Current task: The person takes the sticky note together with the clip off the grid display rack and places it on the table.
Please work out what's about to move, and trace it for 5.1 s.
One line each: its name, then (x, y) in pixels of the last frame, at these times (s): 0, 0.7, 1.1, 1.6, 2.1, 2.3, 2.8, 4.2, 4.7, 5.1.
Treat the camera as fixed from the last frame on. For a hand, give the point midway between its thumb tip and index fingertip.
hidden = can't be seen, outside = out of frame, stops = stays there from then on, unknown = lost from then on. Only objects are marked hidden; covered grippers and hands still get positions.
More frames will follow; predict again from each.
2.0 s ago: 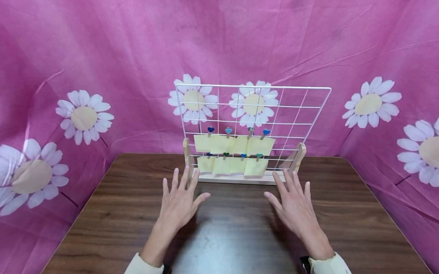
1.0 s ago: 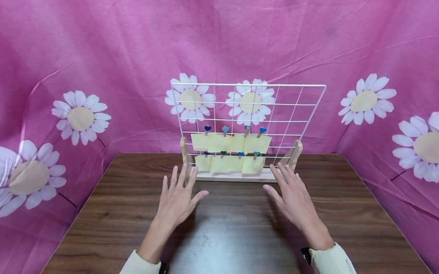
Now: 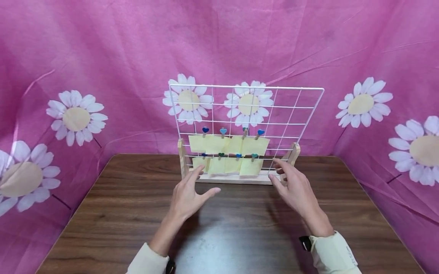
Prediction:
left hand: (216, 177) (227, 171) (232, 167) (241, 161) (246, 157) (247, 156) (249, 153) (248, 155) (248, 156) (244, 156)
right hand: (277, 167) (274, 155) (274, 149) (271, 140) (268, 135) (266, 134) (264, 130) stops

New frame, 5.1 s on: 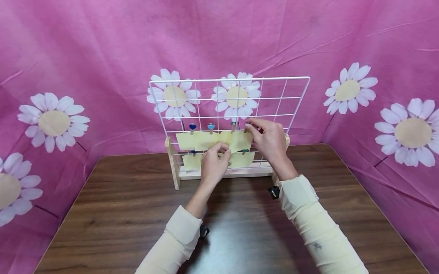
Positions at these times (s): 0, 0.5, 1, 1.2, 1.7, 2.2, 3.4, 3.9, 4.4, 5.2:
yellow sticky note: (241, 141) (232, 144) (214, 146) (208, 149) (198, 153) (191, 156) (165, 166) (160, 170) (158, 174) (155, 179)
blue heart clothespin: (246, 129) (248, 126) (256, 129) (261, 134) (267, 141) (270, 146) (283, 159) (285, 163) (286, 166) (284, 172)
left hand: (234, 151) (225, 154) (206, 157) (200, 161) (189, 164) (182, 168) (157, 178) (152, 182) (149, 186) (147, 190)
right hand: (250, 122) (255, 118) (264, 122) (269, 128) (275, 135) (279, 141) (293, 154) (296, 159) (298, 162) (295, 169)

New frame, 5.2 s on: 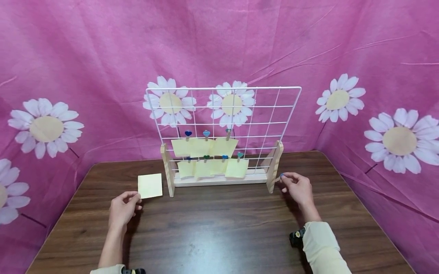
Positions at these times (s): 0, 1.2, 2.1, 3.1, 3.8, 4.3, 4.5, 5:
left hand: (140, 197) (139, 202) (144, 191) (170, 185) (184, 176) (196, 169) (199, 165) (205, 155)
right hand: (289, 176) (292, 184) (292, 171) (284, 158) (269, 153) (256, 145) (252, 143) (239, 136)

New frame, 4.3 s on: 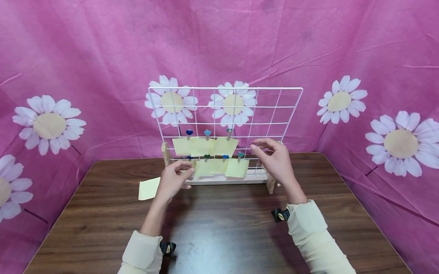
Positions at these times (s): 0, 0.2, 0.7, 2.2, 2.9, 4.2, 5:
yellow sticky note: (227, 147) (227, 147) (227, 147) (227, 147) (222, 146) (221, 147) (214, 150)
left hand: (196, 168) (200, 164) (205, 155) (216, 150) (216, 150) (213, 151) (208, 156)
right hand: (257, 146) (253, 143) (239, 136) (231, 129) (229, 130) (231, 132) (241, 135)

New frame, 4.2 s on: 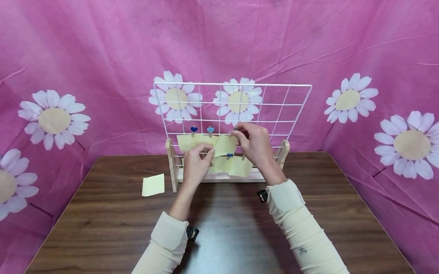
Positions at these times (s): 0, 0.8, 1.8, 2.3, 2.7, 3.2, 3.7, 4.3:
yellow sticky note: (226, 145) (219, 148) (213, 157) (207, 162) (202, 165) (190, 168) (181, 170) (170, 173)
teal heart clothespin: (233, 132) (241, 134) (252, 144) (255, 148) (260, 152) (265, 158) (268, 160) (273, 167)
left hand: (218, 149) (212, 154) (205, 163) (198, 168) (192, 170) (180, 174) (171, 176) (161, 180)
right hand: (237, 130) (247, 133) (257, 144) (261, 149) (267, 154) (272, 159) (277, 161) (283, 168)

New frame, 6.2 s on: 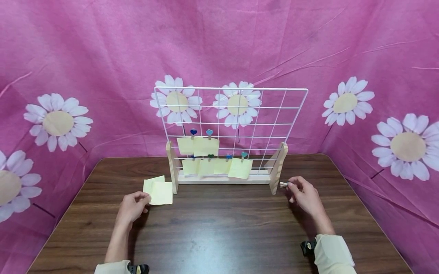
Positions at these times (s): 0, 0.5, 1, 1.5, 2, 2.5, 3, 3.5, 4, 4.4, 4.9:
yellow sticky note: (161, 193) (159, 195) (153, 197) (153, 199) stops
teal heart clothespin: (284, 183) (283, 188) (284, 192) stops
left hand: (151, 200) (151, 202) (151, 203) (151, 204) (151, 198) (156, 192) (169, 184) (182, 180) (189, 172) (192, 164) (195, 155)
right hand: (295, 184) (294, 190) (296, 194) (294, 193) (294, 183) (287, 180) (276, 175) (260, 168) (248, 158) (238, 152) (227, 144)

